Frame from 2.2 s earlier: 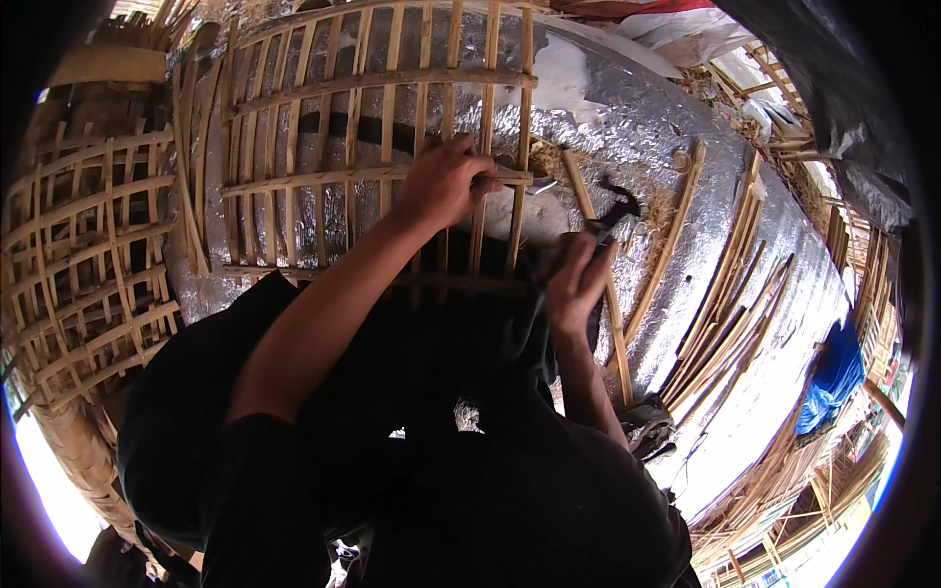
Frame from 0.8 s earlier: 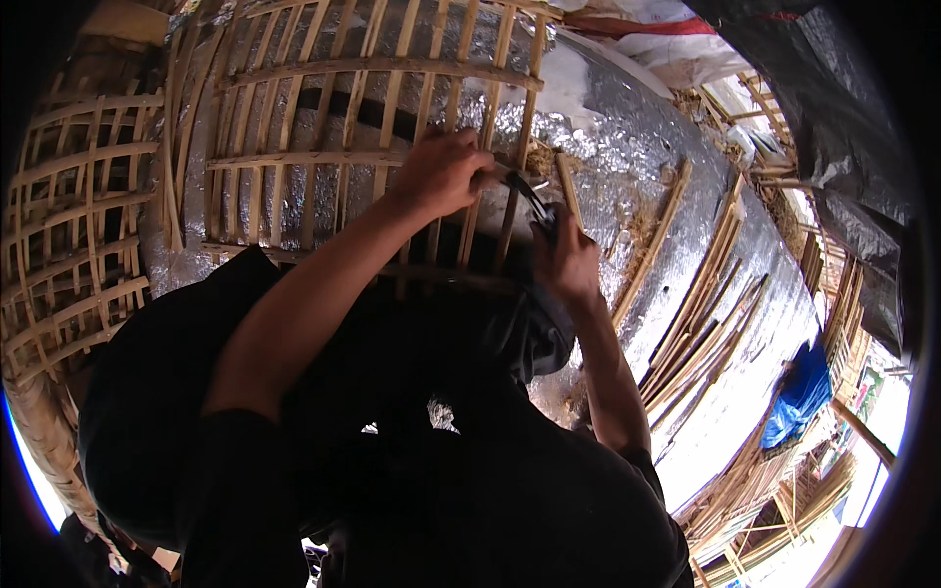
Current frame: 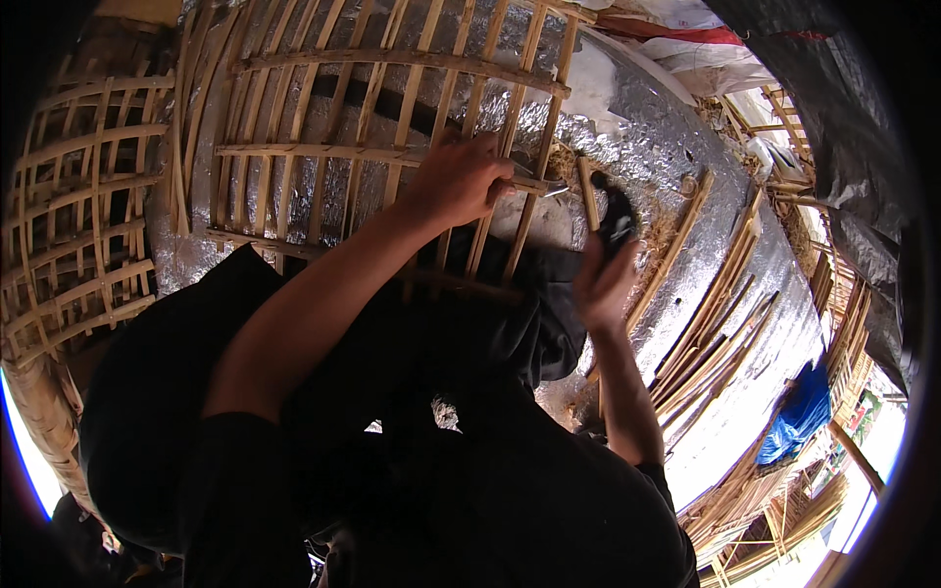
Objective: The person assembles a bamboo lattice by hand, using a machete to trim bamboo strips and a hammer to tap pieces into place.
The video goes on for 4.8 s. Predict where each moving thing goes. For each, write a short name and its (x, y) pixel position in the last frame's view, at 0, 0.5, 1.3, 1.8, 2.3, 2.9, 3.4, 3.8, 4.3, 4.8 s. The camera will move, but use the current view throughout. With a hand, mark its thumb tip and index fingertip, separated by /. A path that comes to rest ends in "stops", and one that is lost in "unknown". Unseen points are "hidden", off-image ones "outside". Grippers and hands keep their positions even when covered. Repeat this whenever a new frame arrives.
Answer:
black claw hammer: (616, 218) (563, 214) (558, 201) (565, 194) (559, 189) (591, 209) (574, 206) (566, 185) (577, 191) (577, 208)
right hand: (580, 234)/(597, 218) (552, 238)/(577, 219) (579, 226)/(575, 200) (577, 224)/(579, 190) (556, 217)/(571, 198) (557, 225)/(576, 203) (555, 214)/(576, 198) (555, 204)/(573, 196) (550, 212)/(580, 194) (566, 227)/(578, 216)

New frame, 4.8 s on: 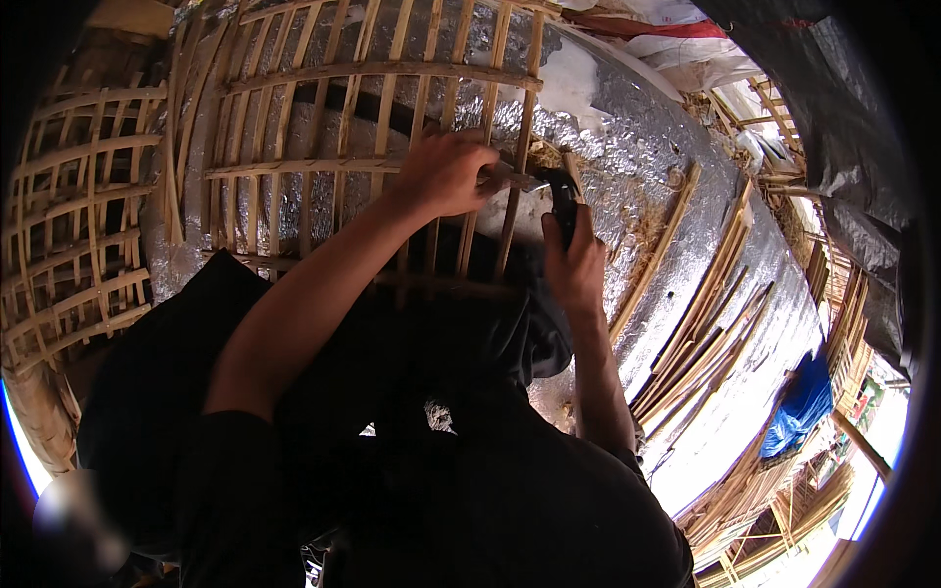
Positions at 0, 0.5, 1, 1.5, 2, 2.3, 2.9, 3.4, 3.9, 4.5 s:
bamboo lattice panel: (368, 116) (368, 115) (369, 112) (371, 120) (368, 118) (364, 114) (355, 121) stops
black claw hammer: (563, 204) (548, 208) (523, 204) (539, 222) (530, 224) (523, 212) (551, 228) stops
left hand: (498, 187)/(486, 169) (481, 193)/(497, 168) (484, 189)/(498, 164) (477, 199)/(480, 180) (488, 194)/(489, 183) (488, 197)/(485, 183) (504, 195)/(499, 177) (510, 195)/(505, 187) (516, 200)/(513, 196) (517, 195)/(514, 191)
right hand: (553, 223)/(564, 212) (524, 220)/(556, 205) (501, 217)/(527, 203) (527, 239)/(548, 219) (525, 236)/(542, 222) (520, 230)/(538, 221) (525, 236)/(555, 227) (515, 236)/(553, 228) (519, 236)/(546, 228) (517, 237)/(545, 232)

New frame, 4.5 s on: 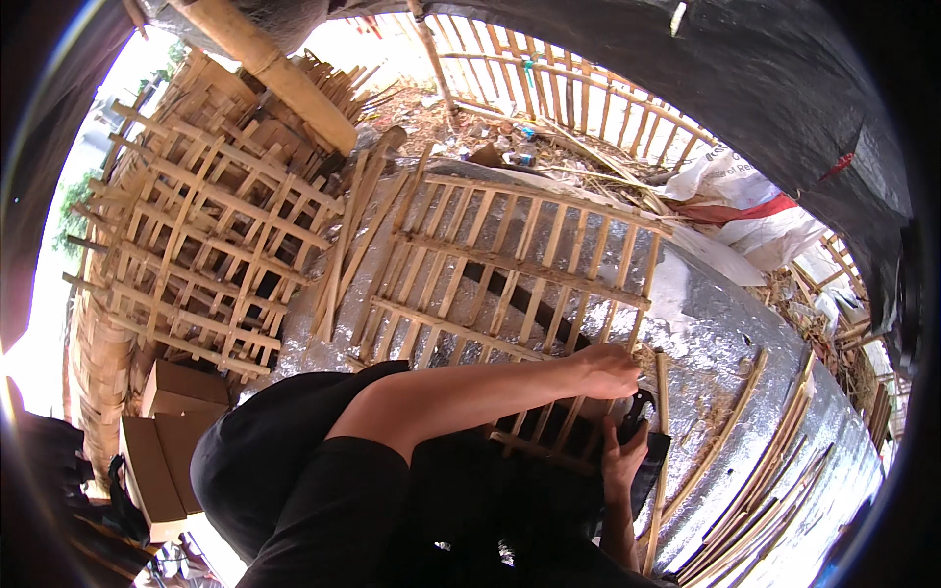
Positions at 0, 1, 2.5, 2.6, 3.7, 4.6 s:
bamboo lattice panel: (500, 298) (507, 299) (525, 301) stops
black claw hammer: (632, 417) (647, 400) (643, 397) (652, 400) (614, 390) (639, 370)
left hand: (615, 386)/(612, 383) (585, 372)/(580, 361) (589, 366)/(595, 356) (590, 366)/(596, 357) (585, 359)/(578, 350) (582, 355)/(577, 344)
right hand: (608, 420)/(632, 417) (630, 418)/(651, 403) (624, 397)/(608, 407) (624, 399)/(610, 406) (621, 400)/(629, 374) (629, 379)/(642, 371)

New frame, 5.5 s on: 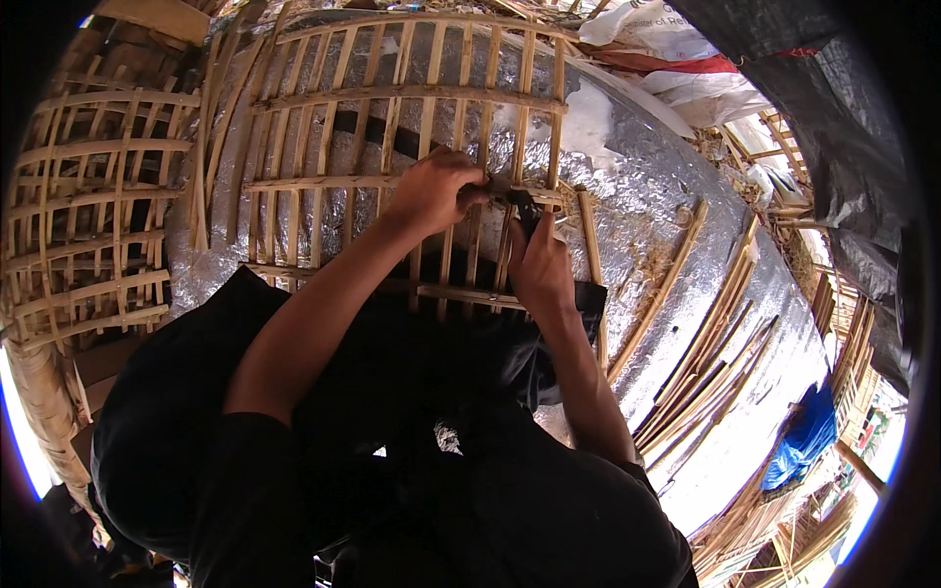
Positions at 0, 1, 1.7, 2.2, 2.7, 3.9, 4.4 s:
black claw hammer: (528, 218) (556, 211) (542, 181) (576, 188) (586, 261) stops
left hand: (484, 195)/(480, 181) (476, 196)/(468, 180) (473, 195)/(464, 180) (470, 189)/(466, 171) (471, 181)/(469, 163) (478, 189)/(478, 168) (479, 198)/(477, 179)
right hand: (521, 227)/(543, 221) (526, 226)/(548, 214) (514, 204)/(536, 190) (555, 205)/(575, 199) (544, 254)/(519, 246) (534, 255)/(508, 261) (541, 258)/(518, 251)

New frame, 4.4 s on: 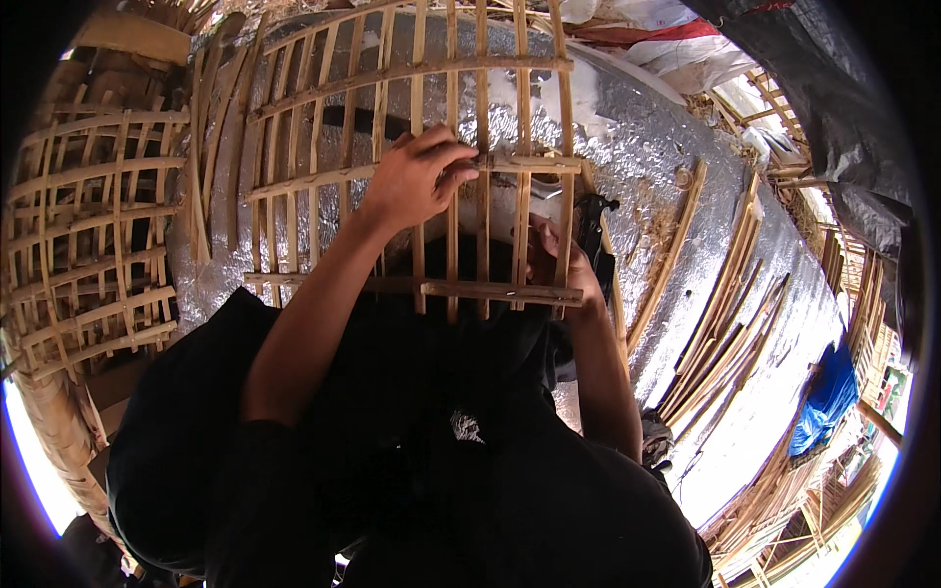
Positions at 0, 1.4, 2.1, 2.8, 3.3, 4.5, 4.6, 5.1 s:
bamboo lattice panel: (400, 118) (402, 140) (374, 96) (135, 154) (131, 158) (148, 138) (177, 108) (407, 124)
left hand: (474, 174)/(470, 156) (466, 199)/(463, 182) (445, 173)/(409, 146) (47, 143)/(85, 92) (47, 142)/(85, 88) (61, 115)/(111, 78) (134, 44)/(181, 35) (512, 190)/(478, 164)
right hand: (544, 229)/(520, 226) (550, 188)/(528, 191) (598, 151)/(513, 156) (508, 219)/(481, 227) (510, 218)/(482, 226) (522, 221)/(493, 227) (548, 213)/(511, 215) (579, 260)/(582, 230)

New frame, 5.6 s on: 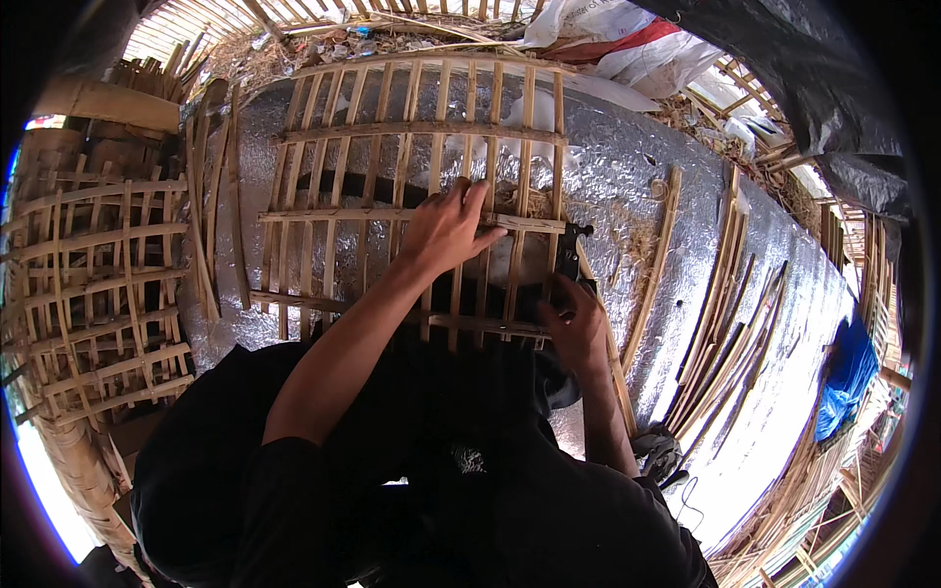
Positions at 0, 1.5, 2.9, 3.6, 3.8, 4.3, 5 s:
black claw hammer: (566, 259) (630, 274) (511, 251) (524, 238) (541, 220) (519, 215) (505, 217)
left hand: (504, 232)/(475, 208) (468, 222)/(454, 204) (485, 226)/(477, 220) stops
right hand: (546, 305)/(559, 278) (618, 284)/(613, 290) (529, 266)/(540, 231) (538, 247)/(545, 227) (540, 246)/(546, 230) (531, 226)/(548, 225) (527, 234)/(540, 225)

